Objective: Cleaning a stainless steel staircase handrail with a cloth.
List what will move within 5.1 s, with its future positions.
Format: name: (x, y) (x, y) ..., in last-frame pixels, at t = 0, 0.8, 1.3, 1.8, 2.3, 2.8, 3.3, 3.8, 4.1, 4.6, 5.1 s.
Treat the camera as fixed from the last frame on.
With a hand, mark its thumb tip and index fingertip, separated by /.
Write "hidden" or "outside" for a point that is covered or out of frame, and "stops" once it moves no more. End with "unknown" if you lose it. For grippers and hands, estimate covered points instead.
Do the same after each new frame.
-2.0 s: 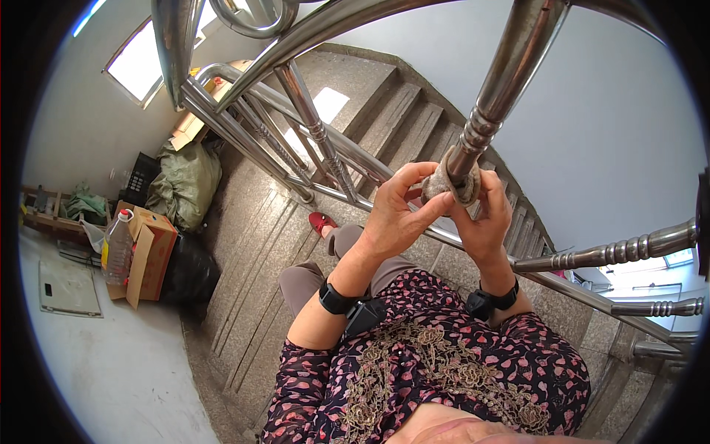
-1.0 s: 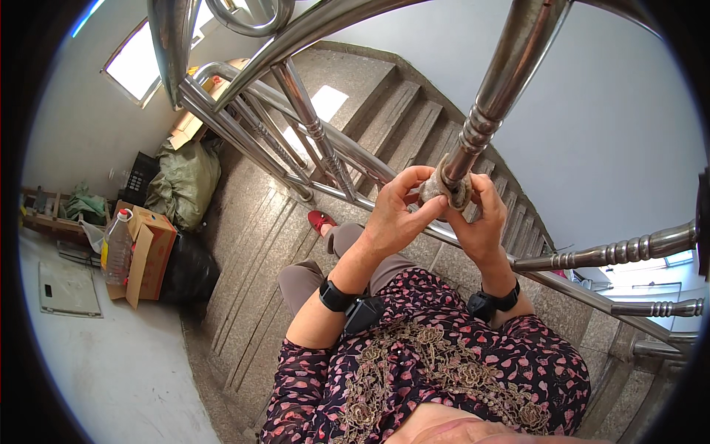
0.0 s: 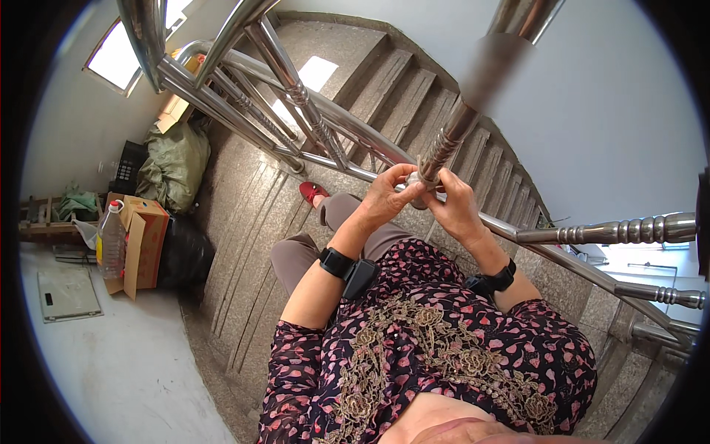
beige cleaning cloth: (420, 186) (420, 186) (452, 119) (468, 83) (461, 117) (615, 214) (657, 198) (631, 207) (543, 227) (507, 257) (409, 206)
left hand: (423, 187)/(421, 173) (418, 186)/(417, 172) (447, 141)/(444, 109) (456, 131)/(449, 81) (459, 152)/(445, 96) (496, 99)/(451, 6) (570, 242)/(628, 236) (563, 261)/(613, 223) (518, 252)/(545, 212) (496, 242)/(514, 230) (392, 194)/(406, 177)
right hand: (422, 194)/(428, 170) (433, 195)/(435, 176) (455, 134)/(478, 90) (482, 93)/(507, 54) (480, 119)/(488, 93) (650, 253)/(663, 222) unknown

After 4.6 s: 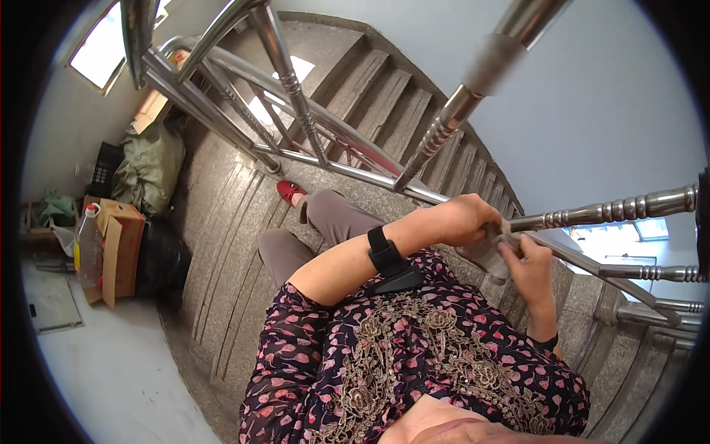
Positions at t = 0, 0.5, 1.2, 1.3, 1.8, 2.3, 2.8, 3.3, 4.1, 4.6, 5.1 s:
beige cleaning cloth: (493, 246) (397, 198) (305, 44) (288, 27) (307, 90) (318, 116) (324, 133) (329, 149) (337, 167) (326, 168) (291, 179)
left hand: (481, 233)/(498, 220) (381, 186)/(394, 169) (282, 60)/(255, 26) (284, 47)/(260, 22) (298, 93)/(299, 79) (314, 126)/(315, 113) (322, 142)/(325, 131) (327, 154)/(330, 150) (327, 166)/(327, 171) (322, 168)/(319, 153) (273, 181)/(279, 170)
right hand: (503, 243)/(511, 238) (406, 202)/(408, 193) (331, 46)/(332, 42) (311, 29)/(311, 15) (293, 77)/(306, 59) (308, 113)/(318, 99) (318, 133)/(327, 121) (325, 150)/(334, 140) (337, 155)/(342, 155) (324, 161)/(324, 154) (313, 172)/(308, 164)

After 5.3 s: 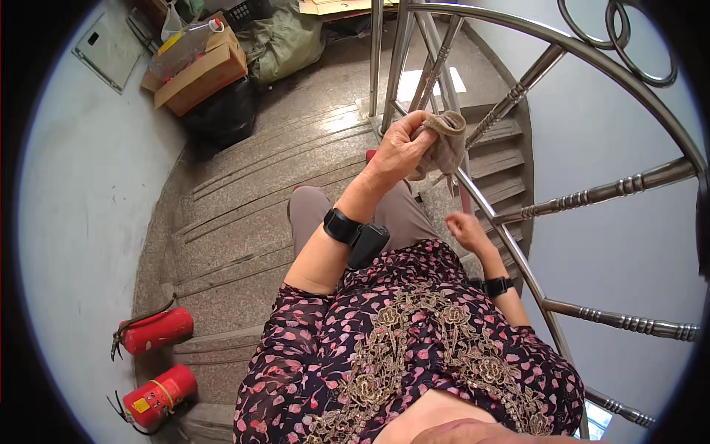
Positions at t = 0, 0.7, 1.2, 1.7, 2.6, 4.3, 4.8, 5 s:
beige cleaning cloth: (443, 142) (374, 76) (353, 82) (366, 105) (433, 99) (390, 89) (344, 37) (337, 38)
flat brown cardboard sheet: hidden hidden hidden (390, 347) (390, 347) (346, 268) (360, 246) (360, 216)
left hand: (437, 129)/(445, 129) (366, 69)/(376, 69) (350, 78)/(356, 81) (359, 101)/(369, 104) (427, 82)/(433, 92) (387, 75)/(398, 77) (339, 30)/(348, 29) (329, 29)/(338, 29)
right hand: (449, 222)/(447, 220) (449, 311)/(452, 306) (433, 326)/(430, 322) (408, 218)/(413, 224) (426, 112)/(456, 119) (332, 259)/(344, 268) (329, 236)/(342, 252) (357, 169)/(380, 170)

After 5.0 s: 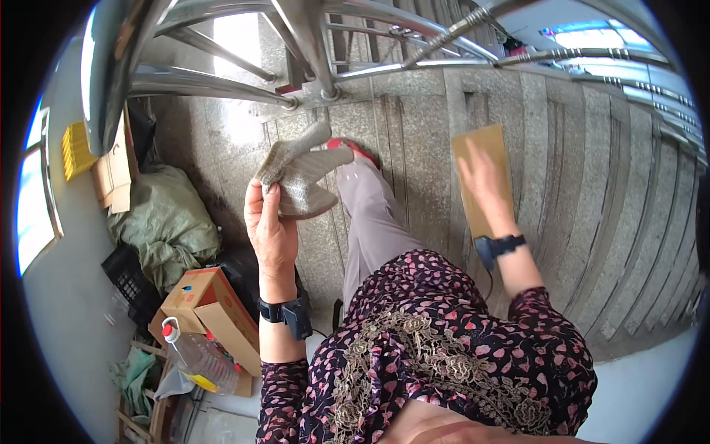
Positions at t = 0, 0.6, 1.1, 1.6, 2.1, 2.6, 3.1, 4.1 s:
beige cleaning cloth: (300, 172) (263, 132) (273, 150) (269, 157) (329, 180) (433, 93) (510, 46) (408, 53)
left hand: (273, 189)/(272, 171) (251, 152)/(246, 134) (267, 156)/(261, 143) (256, 163)/(253, 151) (312, 185)/(303, 173) (419, 102)/(414, 78) (498, 49)/(504, 25) (404, 60)/(404, 60)
right hand: (461, 162)/(471, 139) (464, 13)/(455, 21) outside/(466, 10) outside/(457, 6) (433, 8)/(428, 17) (445, 48)/(444, 18) (527, 28)/(529, 18) (420, 51)/(412, 35)

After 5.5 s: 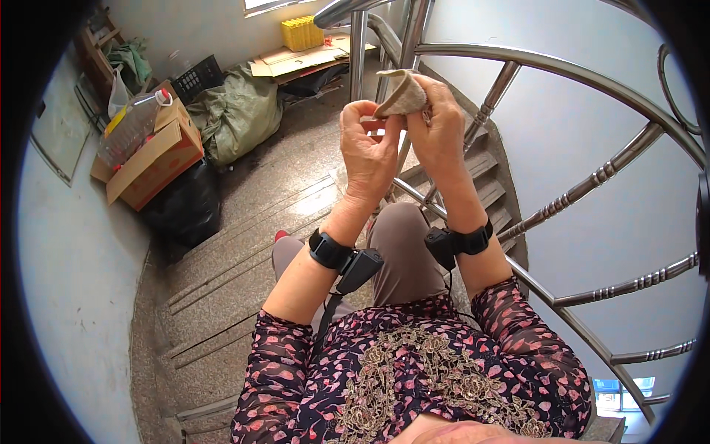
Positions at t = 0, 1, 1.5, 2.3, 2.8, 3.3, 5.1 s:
beige cleaning cloth: (401, 95) (379, 0) (397, 8) (427, 16) (420, 26) (407, 58) (395, 73)
left hand: (399, 116)/(384, 111) (365, 2)/outside (394, 2)/(403, 0) (426, 24)/(432, 16) (417, 38)/(424, 34) (411, 69)/(405, 53) (407, 75)/(405, 70)
right hand: (415, 100)/(414, 80) (378, 31)/(393, 6) (378, 51)/(388, 37) (414, 49)/(425, 37) (421, 52)/(436, 41) (421, 70)/(421, 68) (423, 76)/(416, 75)

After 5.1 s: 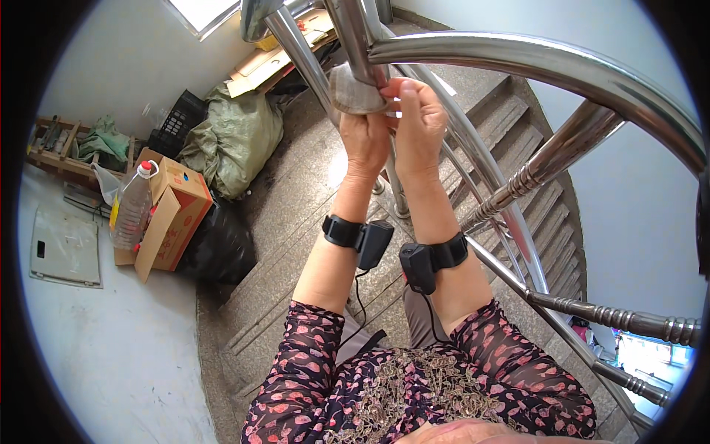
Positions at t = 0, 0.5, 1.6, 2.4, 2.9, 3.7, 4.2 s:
beige cleaning cloth: (357, 93) (343, 118) (355, 78) (387, 136) (396, 170) (408, 193) (406, 200)
left hand: (376, 93)/(373, 78) (339, 111)/(352, 105) (352, 82)/(347, 62) (370, 127)/(386, 121) (384, 156)/(399, 152) (387, 176)/(406, 176) (401, 188)/(415, 189)
right hand: (402, 85)/(393, 83) (395, 97)/(390, 91) (395, 88)/(399, 53) (404, 114)/(397, 128) (414, 151)/(401, 152) (428, 175)/(414, 180) (423, 204)/(422, 200)

